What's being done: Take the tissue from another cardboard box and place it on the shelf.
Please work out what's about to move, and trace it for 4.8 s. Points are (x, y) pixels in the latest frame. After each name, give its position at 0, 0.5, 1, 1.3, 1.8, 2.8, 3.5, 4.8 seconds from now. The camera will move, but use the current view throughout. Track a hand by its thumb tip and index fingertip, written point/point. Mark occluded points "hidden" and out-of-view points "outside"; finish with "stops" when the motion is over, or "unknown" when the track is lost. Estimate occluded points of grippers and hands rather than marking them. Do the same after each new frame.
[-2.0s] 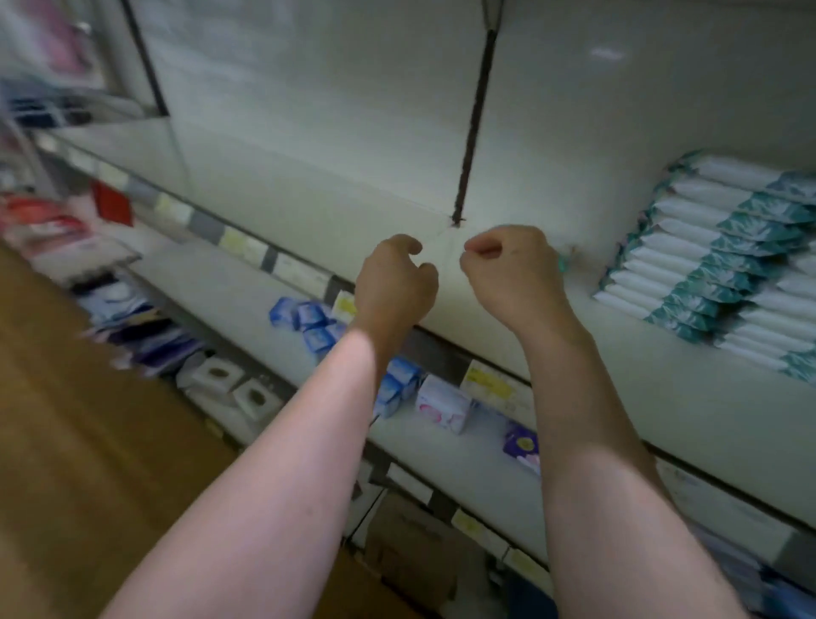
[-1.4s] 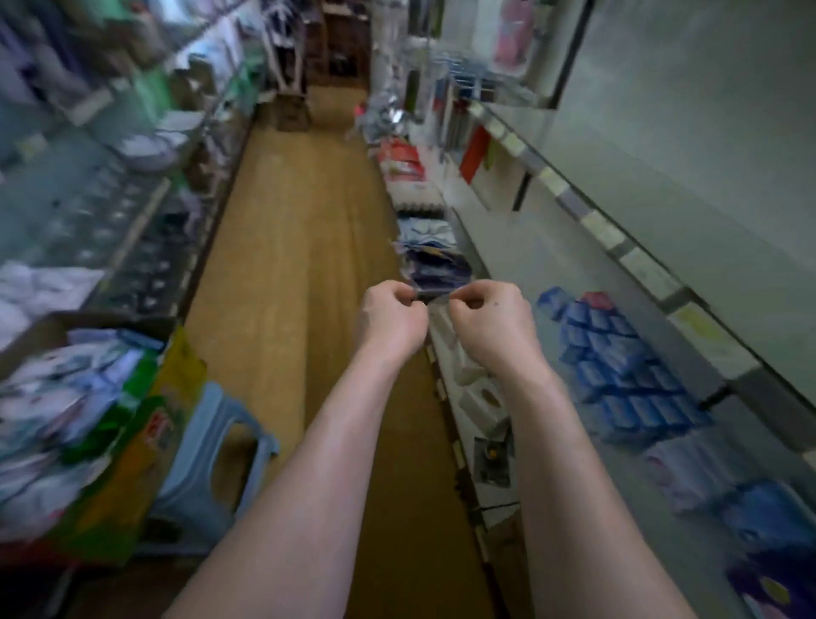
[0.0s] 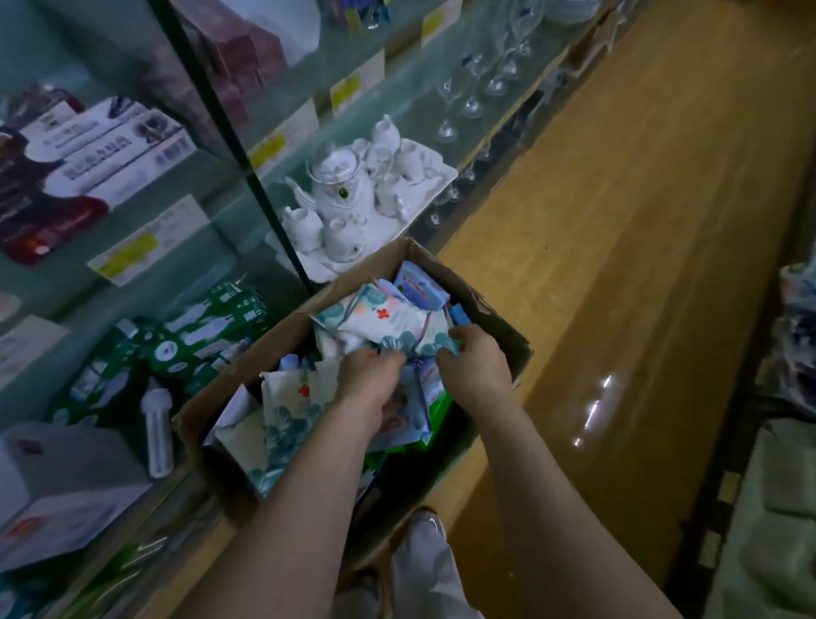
white and teal tissue pack: (428, 332) (434, 328) (457, 328) (522, 364) outside hidden hidden hidden
white and teal tissue pack: (342, 342) (346, 343) (358, 339) (387, 343) (741, 523) hidden hidden hidden
left hand: (403, 360)/(405, 359) (396, 326)/(395, 335) (375, 338)/(373, 338) (397, 352)/(395, 354) (779, 571)/(737, 521) unknown
right hand: (440, 345)/(449, 326) (437, 338)/(451, 322) (474, 331)/(470, 344) (538, 382)/(539, 396) outside unknown

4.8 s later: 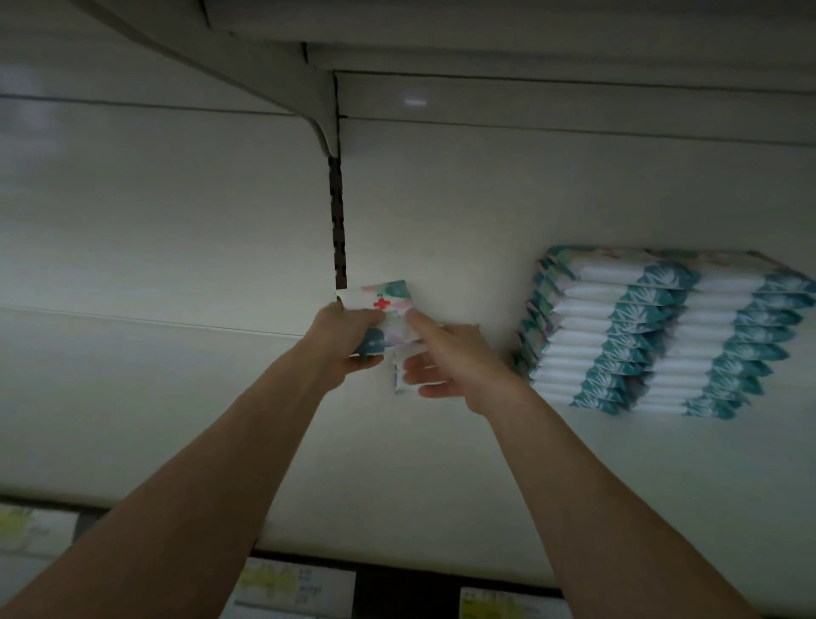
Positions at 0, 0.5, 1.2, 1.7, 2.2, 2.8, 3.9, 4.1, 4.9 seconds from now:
white and teal tissue pack: (381, 315) (438, 313) (444, 335) (455, 339) (435, 340) stops
left hand: (382, 320)/(376, 318) (412, 319)/(406, 321) (421, 329)/(428, 294) (446, 333)/(450, 322) (423, 329)/(420, 311) outside unknown
right hand: (406, 314)/(402, 345) (456, 335)/(453, 331) (494, 342)/(493, 347) (478, 333)/(461, 327) (466, 332)/(449, 317) outside unknown

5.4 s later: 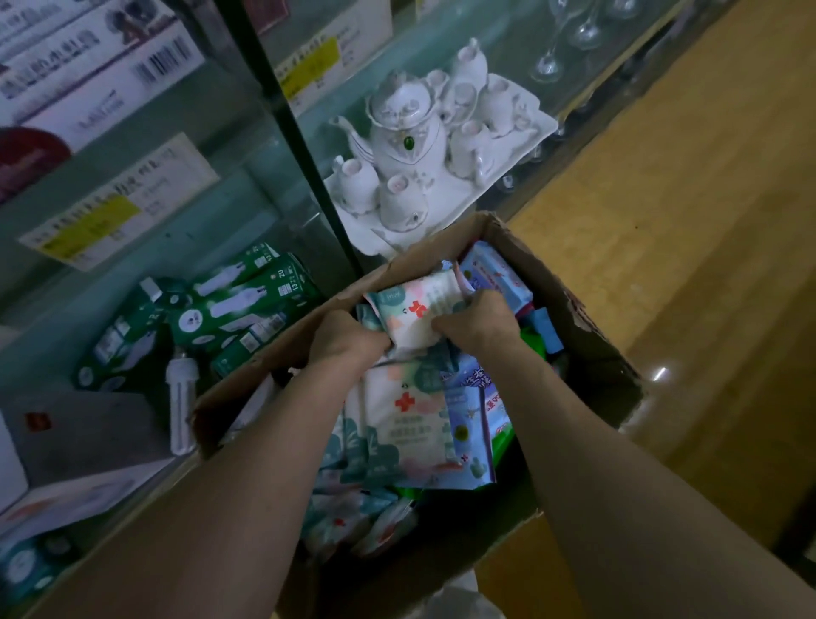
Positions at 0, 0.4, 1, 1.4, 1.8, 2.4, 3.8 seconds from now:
white and teal tissue pack: (418, 308) (475, 285) (519, 386) hidden hidden hidden hidden
white and teal tissue pack: (372, 324) (409, 313) (423, 413) outside hidden hidden hidden
left hand: (388, 332)/(379, 330) (403, 311)/(404, 298) (410, 366)/(436, 370) (593, 611)/(599, 600) unknown
right hand: (435, 318)/(464, 307) (487, 298)/(497, 296) (534, 410)/(513, 406) outside unknown

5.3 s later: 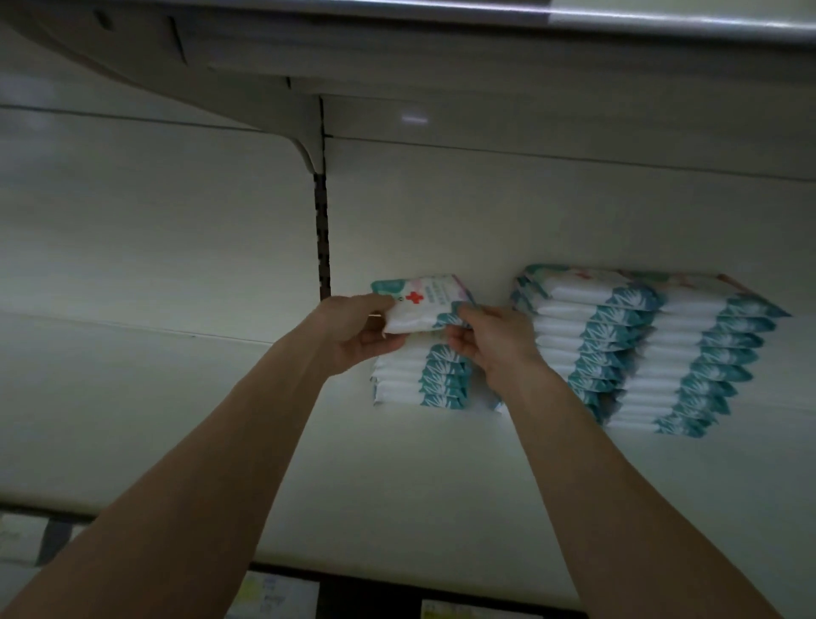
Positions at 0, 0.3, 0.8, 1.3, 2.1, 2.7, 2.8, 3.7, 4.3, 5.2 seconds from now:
white and teal tissue pack: (422, 304) (430, 306) (430, 321) (428, 324) (449, 329) (454, 340) (454, 340) (454, 340) hidden hidden
left hand: (394, 307)/(398, 309) (400, 313)/(395, 304) (429, 311)/(414, 297) (428, 316)/(398, 309) (451, 314)/(414, 290) (427, 345)/(438, 313) (426, 344)/(441, 309) (296, 519)/(286, 491) unknown
right hand: (454, 306)/(452, 314) (468, 316)/(472, 334) (455, 324)/(457, 308) (444, 335)/(438, 322) (469, 340)/(458, 317) (467, 353)/(449, 314) (470, 356)/(451, 311) (363, 516)/(339, 476) unknown

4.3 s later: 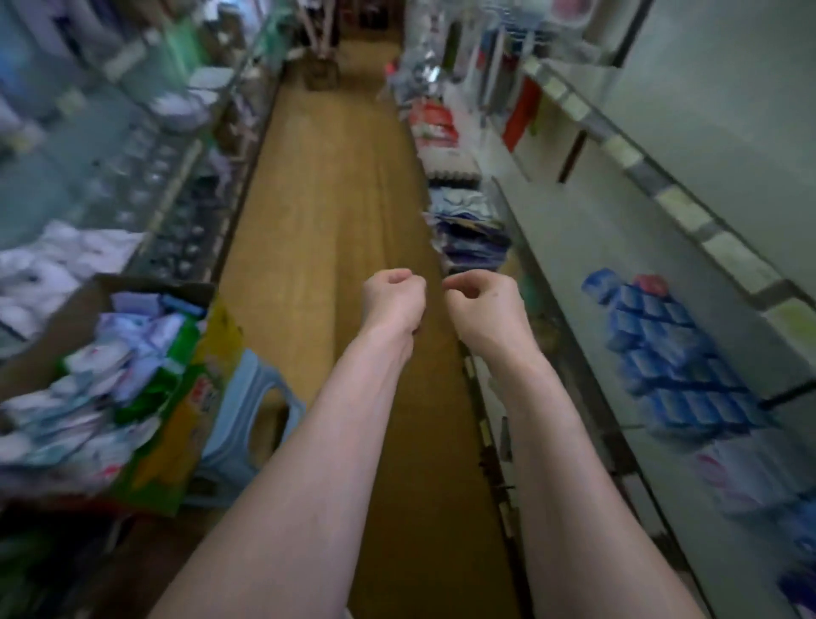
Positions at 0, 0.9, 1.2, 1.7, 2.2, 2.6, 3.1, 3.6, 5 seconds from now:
white and teal tissue pack: (97, 359) (97, 359) (97, 359) (87, 363) (84, 376) (77, 378) (87, 342) (184, 319) outside
white and teal tissue pack: hidden (30, 407) (30, 407) (30, 407) (35, 399) (43, 399) (16, 344) (115, 298) outside
left hand: (418, 282)/(416, 269) (53, 362)/(44, 356) (59, 366)/(54, 360) (80, 369)/(80, 367) (24, 389)/(28, 397) (26, 391)/(35, 401) (17, 342)/(35, 340) (124, 296)/(145, 298) outside
right hand: (452, 287)/(440, 277) (68, 337)/(67, 340) (88, 337)/(104, 328) (87, 352)/(106, 364) (93, 358)/(101, 360) (75, 382)/(84, 385) (99, 323)/(96, 336) (184, 307)/(183, 318) outside

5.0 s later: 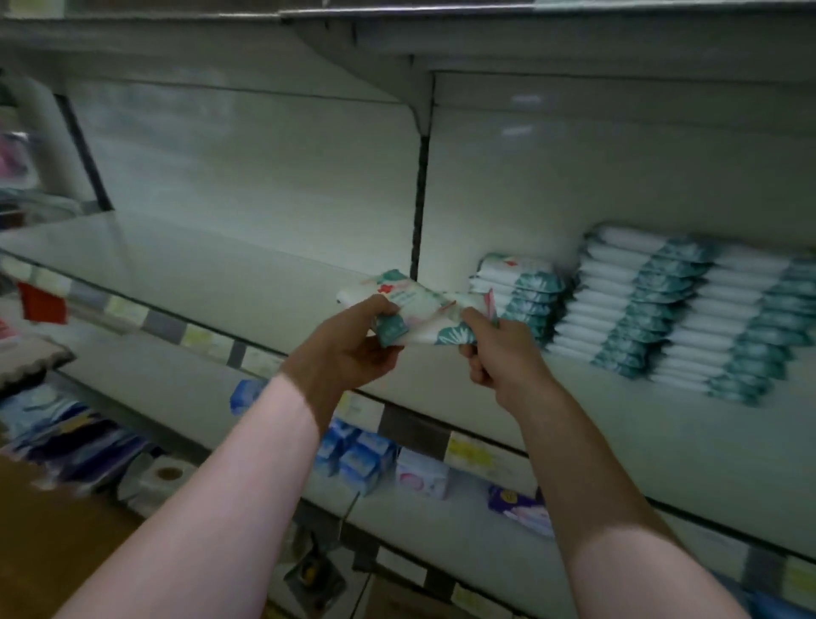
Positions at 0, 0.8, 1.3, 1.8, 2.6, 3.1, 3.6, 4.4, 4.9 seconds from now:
white and teal tissue pack: (449, 319) (521, 247) (517, 253) (511, 264) stops
white and teal tissue pack: (390, 301) (477, 213) (473, 216) (487, 204) (519, 236) (516, 240) (518, 240) (511, 246) (511, 246)
left hand: (403, 315)/(400, 319) (490, 231)/(476, 231) (486, 234)/(475, 234) (502, 222)/(501, 223) (517, 281)/(504, 228) (511, 277)/(509, 225) (506, 233)/(495, 231) (485, 225)/(498, 230) (404, 280)/(395, 273)
right hand: (466, 312)/(461, 332) (566, 232)/(562, 235) (544, 240)/(548, 243) (518, 218)/(521, 225) (537, 271)/(546, 236) (538, 261)/(542, 224) (530, 261)/(532, 218) (535, 255)/(534, 233) (434, 291)/(435, 276)

